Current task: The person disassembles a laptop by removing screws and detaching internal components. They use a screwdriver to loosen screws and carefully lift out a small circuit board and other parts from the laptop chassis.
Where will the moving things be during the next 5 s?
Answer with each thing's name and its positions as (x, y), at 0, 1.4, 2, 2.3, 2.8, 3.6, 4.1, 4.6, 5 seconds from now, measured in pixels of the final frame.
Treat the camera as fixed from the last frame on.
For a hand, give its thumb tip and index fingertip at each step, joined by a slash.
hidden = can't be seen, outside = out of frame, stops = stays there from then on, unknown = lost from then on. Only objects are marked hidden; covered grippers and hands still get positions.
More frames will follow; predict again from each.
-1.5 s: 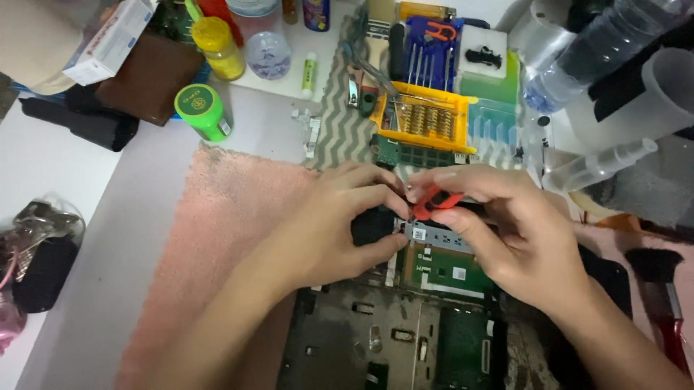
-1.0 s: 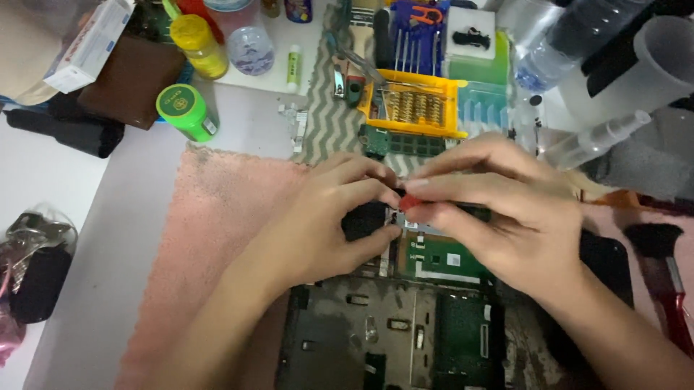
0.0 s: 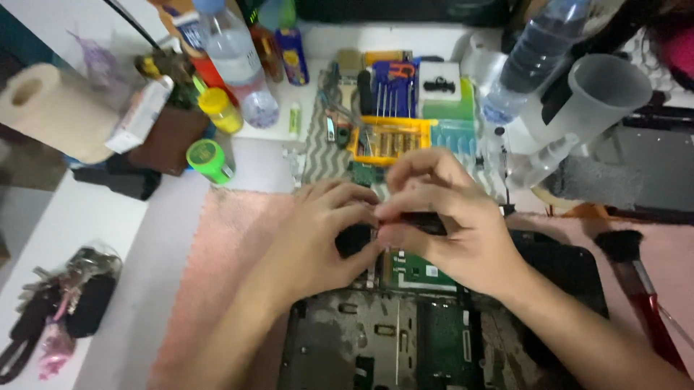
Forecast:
red-handled screwdriver: (382, 224) (391, 219) (384, 215) (383, 215) hidden hidden (382, 214) (376, 225) (409, 201)
left hand: (386, 241)/(386, 223) (389, 229)/(395, 216) (378, 235)/(378, 229) (378, 237)/(377, 226) (377, 243)/(378, 233) (381, 242)/(378, 237) (380, 239)/(379, 233) (371, 245)/(362, 241) (375, 237)/(374, 233)
right hand: (385, 237)/(379, 215) (389, 223)/(386, 207) (379, 230)/(380, 199) (396, 209)/(371, 192) (384, 209)/(387, 203) (358, 218)/(364, 228) (387, 217)/(379, 223) (371, 219)/(376, 218) (395, 217)/(396, 215)

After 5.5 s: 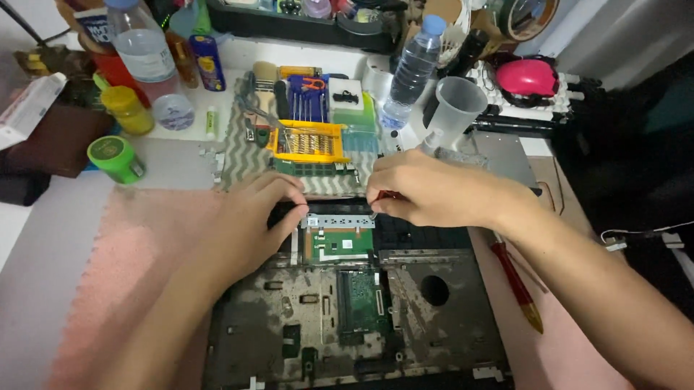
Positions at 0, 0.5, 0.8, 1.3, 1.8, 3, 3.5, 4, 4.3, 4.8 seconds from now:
red-handled screwdriver: (387, 196) (385, 197) (386, 197) (387, 197) (384, 204) (379, 204) stops
right hand: (379, 203)/(375, 210) (379, 202)/(377, 210) (381, 204)/(382, 213) (377, 205)/(375, 213) (376, 216)/(384, 219) (367, 229)/(369, 212) (375, 229)/(368, 217) (355, 217)/(380, 208) (379, 228)/(365, 222) (379, 232)/(378, 218)

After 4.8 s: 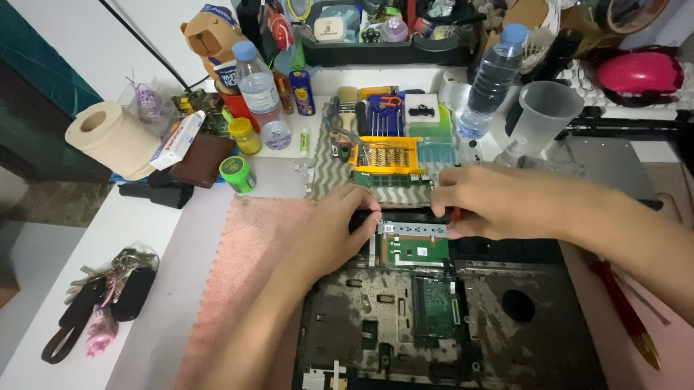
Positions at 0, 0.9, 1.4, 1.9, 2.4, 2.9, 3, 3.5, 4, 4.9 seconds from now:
red-handled screwdriver: (455, 214) hidden hidden hidden (458, 212) (459, 205) (465, 204) (542, 217) (555, 232) (562, 240)
left hand: (378, 215)/(377, 211) (377, 213)/(375, 211) (377, 209)/(377, 209) (379, 202)/(368, 223) (407, 218)/(401, 217) (450, 225)/(445, 223) (456, 226)/(452, 225) (451, 224)/(448, 223) (429, 134)/(427, 138) (410, 124)/(408, 130)
right hand: (456, 239)/(455, 225) (449, 221)/(448, 221) (450, 219)/(448, 221) (453, 223)/(452, 222) (453, 222)/(450, 220) (452, 216)/(456, 216) (457, 216)/(459, 218) (521, 228)/(518, 222) (532, 235)/(530, 231) (539, 247)/(548, 232)

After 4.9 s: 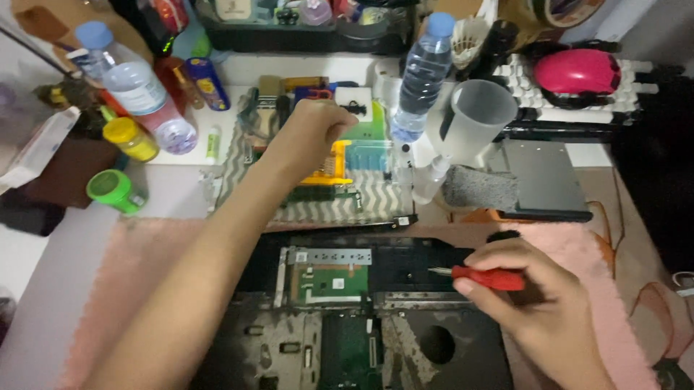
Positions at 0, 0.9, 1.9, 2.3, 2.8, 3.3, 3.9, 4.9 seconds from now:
red-handled screwdriver: (486, 278) (354, 254) (403, 258) (397, 272) (393, 272) (391, 270) (405, 263) (385, 287)
touchpad button bracket, silver and black: (332, 257) (332, 257) (334, 255) (333, 258) (331, 257) (334, 253) (334, 246) (309, 266)
left hand: (334, 127)/(329, 136) (276, 276)/(292, 250) (282, 267)/(290, 248) (279, 263)/(284, 252) (283, 270)/(283, 257) (286, 269)/(290, 251) (277, 256)/(289, 244) (298, 291)/(309, 250)
right hand: (462, 285)/(471, 268) (333, 276)/(327, 258) (377, 266)/(368, 235) (392, 272)/(370, 241) (394, 280)/(375, 245) (408, 269)/(377, 238) (406, 264)/(379, 238) (355, 293)/(362, 275)

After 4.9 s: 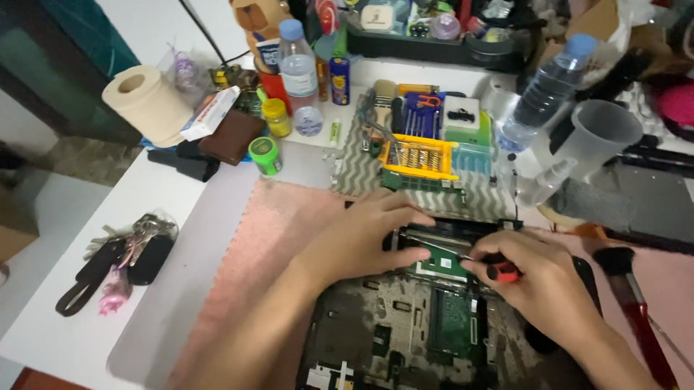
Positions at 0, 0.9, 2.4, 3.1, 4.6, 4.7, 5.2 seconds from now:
red-handled screwdriver: (499, 271) (529, 267) (516, 271) (522, 262) (495, 266) (494, 264) (478, 257)
touchpad button bracket, silver and black: (432, 238) (344, 171) stops
left hand: (427, 255)/(432, 225) (350, 171)/(349, 183) (417, 264)/(416, 264) (421, 267)/(415, 225) (415, 251)/(409, 247) (415, 251)/(411, 247) (410, 248)/(405, 244)
right hand: (466, 272)/(476, 257) (487, 244)/(487, 229) (481, 251)/(478, 240) (486, 243)/(485, 231) (461, 279)/(472, 274) (461, 278)/(474, 276) (446, 263)/(452, 259)

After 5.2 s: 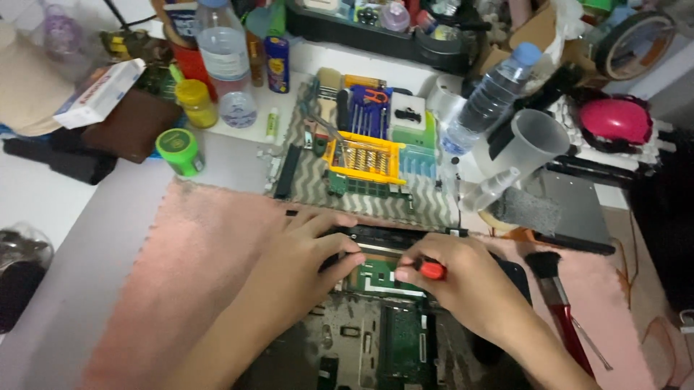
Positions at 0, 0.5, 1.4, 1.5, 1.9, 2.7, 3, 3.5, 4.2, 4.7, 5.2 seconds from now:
red-handled screwdriver: (428, 269) (429, 283) (415, 247) (417, 247) (429, 235) (403, 134) (402, 137) (452, 226) (478, 288) (448, 292) (414, 279)
left hand: (359, 262)/(353, 258) (356, 264)/(358, 268) (359, 248)/(357, 247) (363, 247)/(357, 243) (356, 236)/(356, 234) (347, 238)/(350, 242) (348, 239)/(349, 242) (354, 246)/(356, 241) (355, 268)/(361, 270) (365, 274)/(364, 263) (362, 277)/(355, 268)
right hand: (396, 276)/(402, 271) (400, 283)/(403, 276) (372, 248)/(368, 237) (372, 250)/(368, 237) (377, 243)/(372, 229) (412, 153)/(402, 132) (406, 143)/(392, 134) (433, 224)/(420, 221) (446, 286)/(443, 281) (423, 296)/(420, 281) (386, 293)/(419, 302)

